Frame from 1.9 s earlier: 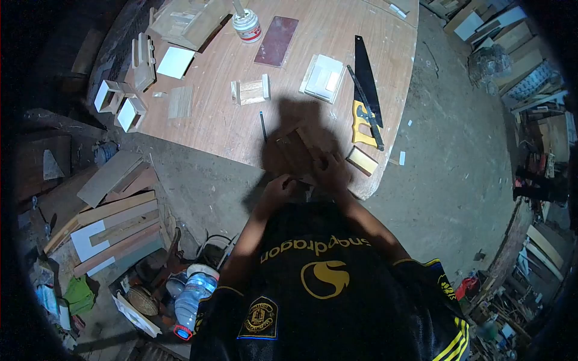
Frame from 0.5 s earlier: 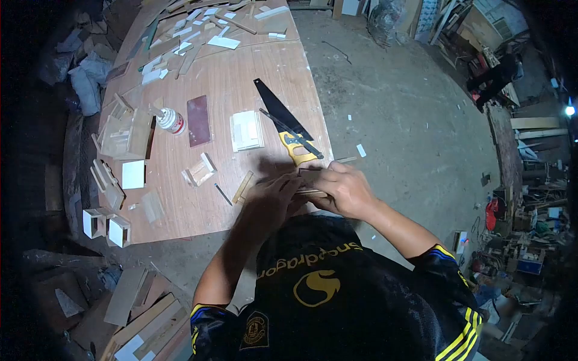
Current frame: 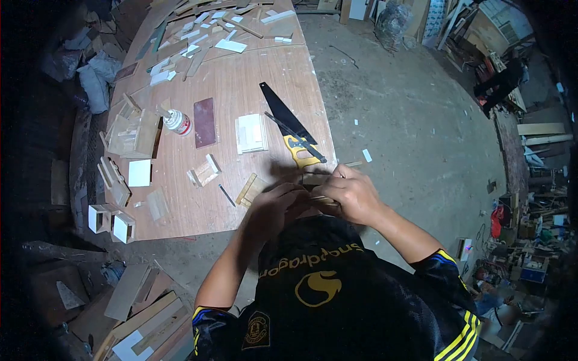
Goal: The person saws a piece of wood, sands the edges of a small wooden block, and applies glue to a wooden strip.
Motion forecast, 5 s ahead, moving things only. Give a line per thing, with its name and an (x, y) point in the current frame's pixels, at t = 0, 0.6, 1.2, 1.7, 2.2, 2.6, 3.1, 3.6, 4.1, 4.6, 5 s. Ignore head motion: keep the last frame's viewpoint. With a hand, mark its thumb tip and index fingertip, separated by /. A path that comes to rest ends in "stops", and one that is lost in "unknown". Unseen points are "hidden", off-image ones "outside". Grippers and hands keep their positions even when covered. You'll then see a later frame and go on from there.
bundle of thin wooden strips: (320, 199) (338, 203) (355, 208) (290, 234) (276, 217) (258, 205) (239, 224) (240, 203) (240, 213) (246, 193) (294, 170)
small wooden block with raised edges: (315, 180) (315, 180) (315, 180) (315, 179) (300, 180) (281, 165) (249, 131) stops
thin dark blade with wrapped handle: (295, 136) (295, 136) (295, 136) (295, 136) (295, 136) (295, 136) (295, 136) (287, 132) (245, 129) (251, 136) (251, 136)
left hand: (306, 207)/(306, 192) (324, 219)/(324, 206) (347, 219)/(341, 209) (296, 255)/(290, 254) (277, 239)/(270, 237) (257, 226)/(249, 222) (240, 243)/(233, 240) (238, 223)/(231, 217) (238, 231)/(231, 227) (240, 214)/(233, 209) (277, 190)/(272, 179)
right hand: (329, 200)/(322, 191) (338, 210)/(336, 201) (372, 207)/(367, 195) (330, 189)/(329, 169) (310, 194)/(315, 175) (288, 177)/(297, 162) (252, 142)/(266, 128) (303, 151)/(308, 142) (260, 147)/(262, 139) (295, 158)/(296, 148) (299, 155)/(300, 145)

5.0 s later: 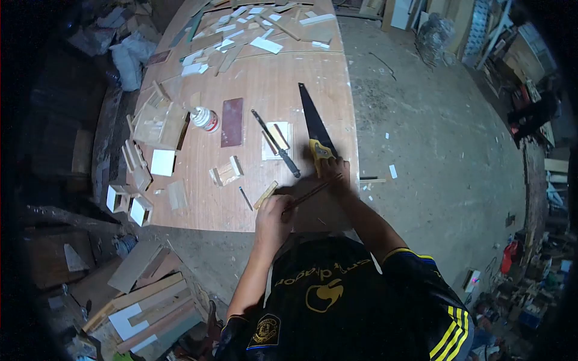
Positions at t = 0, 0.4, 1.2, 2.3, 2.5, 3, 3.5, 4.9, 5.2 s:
bundle of thin wooden strips: (312, 192) (364, 191) (383, 181) (377, 186) stops
hand saw with yellow handle: (319, 140) (411, 154) (380, 184) (370, 190) (368, 191) (368, 188) (370, 190) (370, 201) (373, 222)
left hand: (294, 210)/(290, 199) (343, 199)/(344, 192) (365, 188)/(367, 181) (360, 190)/(362, 183) stops
right hand: (323, 168)/(326, 159) (415, 184)/(417, 184) (394, 207)/(397, 206) (381, 214)/(385, 212) (378, 216)/(383, 213) (379, 212)/(384, 211) (378, 215)/(382, 214) (374, 227)/(379, 227) (376, 249)/(382, 250)

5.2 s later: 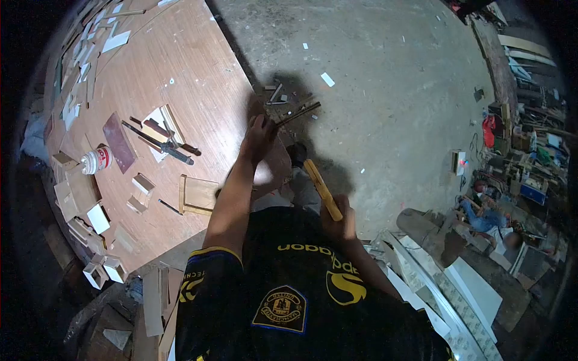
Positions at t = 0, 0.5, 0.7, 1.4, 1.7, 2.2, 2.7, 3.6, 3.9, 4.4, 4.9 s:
hand saw with yellow handle: (309, 164) (323, 180) (325, 173) (320, 170) (321, 171) (320, 166) (356, 147) (290, 124) (288, 125) (286, 126) (305, 161)
left hand: (274, 129)/(272, 123) (273, 130)/(272, 121) (275, 129)/(272, 122) (263, 109)/(255, 102) (268, 114)/(260, 97) (268, 114)/(252, 94) (267, 114)/(252, 93) (272, 116)/(258, 98) (272, 116)/(257, 97) (273, 112)/(257, 97) (269, 114)/(253, 95)
right hand: (323, 204)/(331, 202) (339, 223)/(349, 221) (342, 217)/(353, 216) (337, 219)/(348, 213) (338, 221)/(349, 215) (338, 219)/(348, 208) (367, 208)/(381, 208) (304, 159)/(312, 160) (300, 161)/(309, 160) (297, 163)/(306, 160) (317, 202)/(324, 204)

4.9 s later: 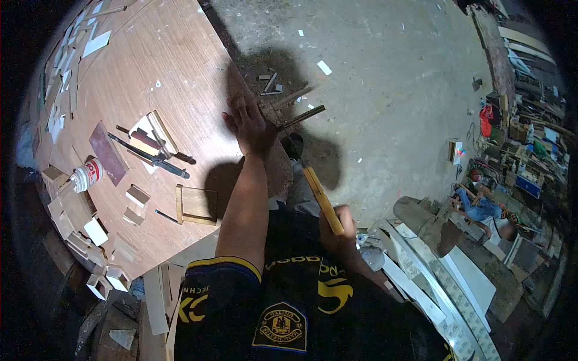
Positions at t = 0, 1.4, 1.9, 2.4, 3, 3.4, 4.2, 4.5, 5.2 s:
hand saw with yellow handle: (309, 171) (320, 167) (318, 173) (312, 165) (316, 165) (319, 171) (321, 167) (316, 164) (316, 164)
right hand: (322, 215)/(330, 217) (338, 208)/(348, 208) (336, 213)/(346, 214) (331, 214)/(341, 209) (336, 215)/(350, 212) (341, 223)/(354, 219) (340, 217)/(352, 214) (337, 214)/(349, 211) (334, 220)/(347, 208)

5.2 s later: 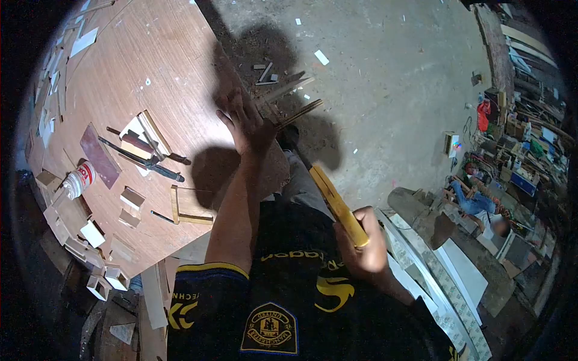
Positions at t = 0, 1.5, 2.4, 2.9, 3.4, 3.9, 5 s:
left hand: (267, 113)/(243, 93) (274, 115)/(243, 91) (273, 111)/(246, 95) (275, 111)/(246, 94) (275, 110)/(243, 92) (278, 109)/(245, 93) (281, 112)/(244, 92)
right hand: (334, 228)/(346, 216) (329, 223)/(341, 211) (332, 216)/(345, 206) (334, 217)/(346, 212) (335, 217)/(347, 212) (341, 223)/(352, 217) (334, 215)/(348, 205)

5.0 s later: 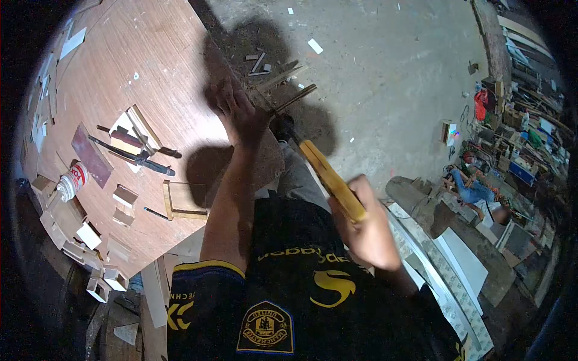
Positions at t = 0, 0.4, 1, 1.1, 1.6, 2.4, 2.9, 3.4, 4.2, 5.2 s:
hand saw with yellow handle: (307, 146) (301, 145) (301, 142) (302, 145) (310, 150) (302, 144) (318, 157) (318, 159) (314, 155) (308, 145)
right hand: (331, 204)/(346, 193) (326, 204)/(338, 197) (324, 198)/(337, 187) (326, 202)/(339, 193) (334, 206)/(348, 200) (329, 200)/(341, 188) (348, 223)/(359, 205) (349, 221)/(363, 204) (341, 223)/(350, 200) (339, 206)/(347, 188)

